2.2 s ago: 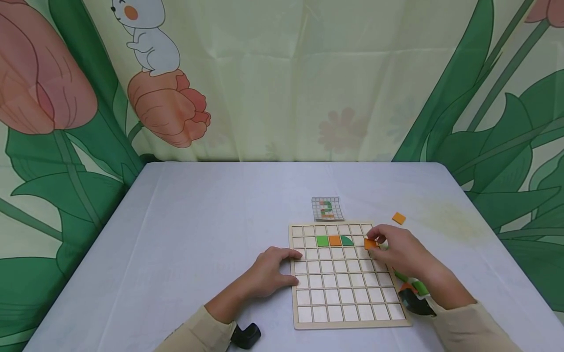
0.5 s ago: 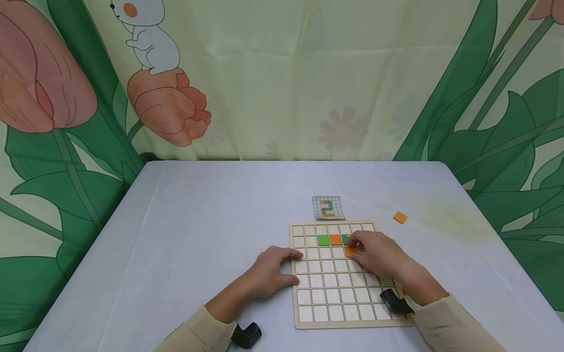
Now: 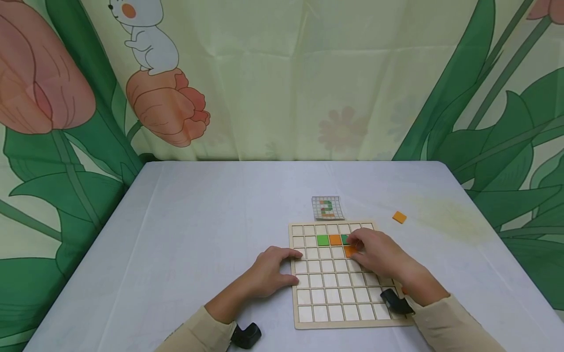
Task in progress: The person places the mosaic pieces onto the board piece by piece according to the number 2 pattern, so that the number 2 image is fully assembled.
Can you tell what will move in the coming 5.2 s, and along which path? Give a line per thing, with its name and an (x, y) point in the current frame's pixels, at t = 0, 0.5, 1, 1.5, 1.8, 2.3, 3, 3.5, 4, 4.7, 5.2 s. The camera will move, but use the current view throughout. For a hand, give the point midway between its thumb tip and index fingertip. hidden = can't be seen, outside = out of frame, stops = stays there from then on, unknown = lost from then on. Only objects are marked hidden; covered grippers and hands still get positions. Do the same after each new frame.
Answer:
right hand: (353, 251) (357, 250) (378, 247) (399, 249) stops

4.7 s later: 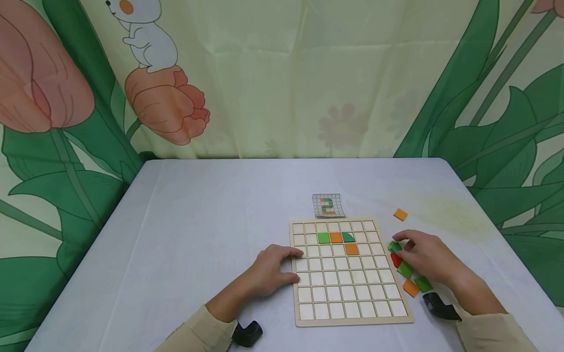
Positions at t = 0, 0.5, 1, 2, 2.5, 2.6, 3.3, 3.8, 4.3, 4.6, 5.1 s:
dark green quarter-circle tile: (397, 246) (397, 247) (396, 246) (378, 249) (368, 253) (367, 254) (359, 258) (358, 260) (356, 262) stops
right hand: (399, 248) (400, 250) (399, 249) (378, 251) (369, 255) (368, 256) (359, 261) stops

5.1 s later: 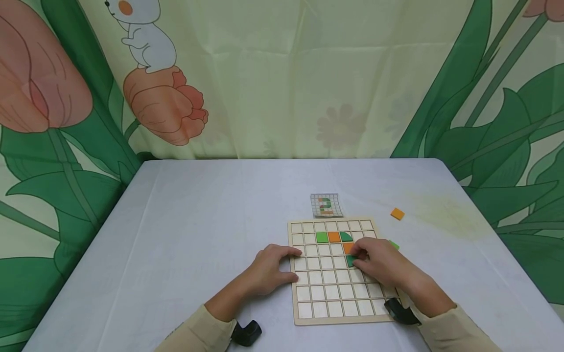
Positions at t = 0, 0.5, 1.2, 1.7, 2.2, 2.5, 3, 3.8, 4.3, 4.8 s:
orange square tile: (397, 213) (397, 213) (397, 213) (397, 215) (396, 218) (395, 219) (394, 219) (386, 222) (373, 225) (361, 232)
right hand: (355, 262) (371, 239) (393, 217) (398, 217) (397, 219) (396, 220) (397, 220) (387, 223) (374, 227) (361, 233)

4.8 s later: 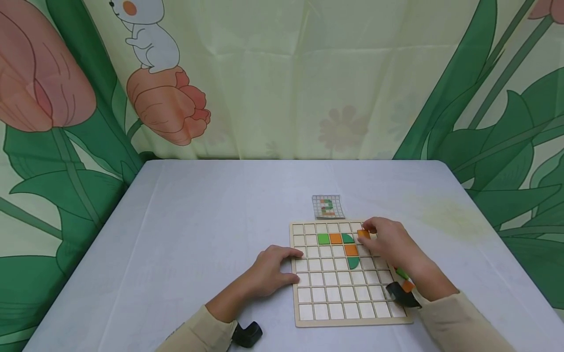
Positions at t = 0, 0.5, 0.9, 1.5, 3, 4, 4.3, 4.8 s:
orange square tile: (363, 234) (353, 243) (348, 247) (344, 253) (341, 261) stops
right hand: (363, 235) (353, 243) (346, 249) (342, 254) (341, 265) (342, 265) (342, 264) (347, 254)

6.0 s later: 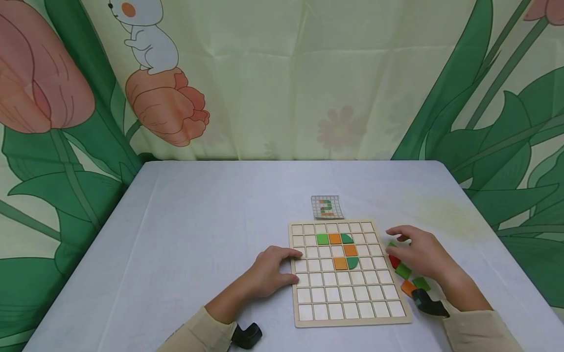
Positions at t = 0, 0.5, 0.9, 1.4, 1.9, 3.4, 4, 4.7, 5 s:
light green square tile: (392, 246) (392, 247) (392, 246) (392, 245) (393, 244) (388, 243) (370, 249) (348, 258) (340, 262)
right hand: (390, 242) (394, 245) (395, 244) (396, 244) (395, 244) (391, 244) (372, 249) (349, 259) (343, 262)

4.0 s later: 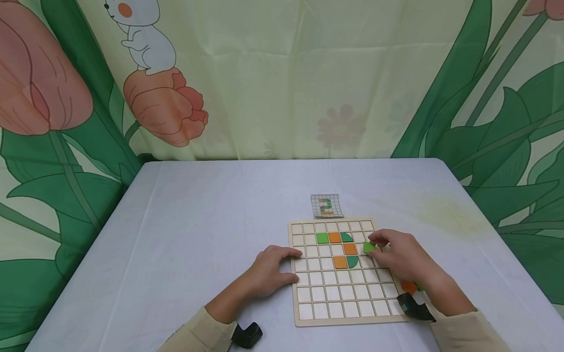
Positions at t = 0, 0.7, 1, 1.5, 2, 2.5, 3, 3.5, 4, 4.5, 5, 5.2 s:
light green square tile: (369, 247) (347, 257) (339, 261) (333, 265) (331, 268) (330, 273) stops
right hand: (372, 247) (349, 257) (342, 261) (336, 266) (333, 269) (331, 273) (330, 277) (332, 274) (355, 257) (383, 245) (397, 249) (396, 252)

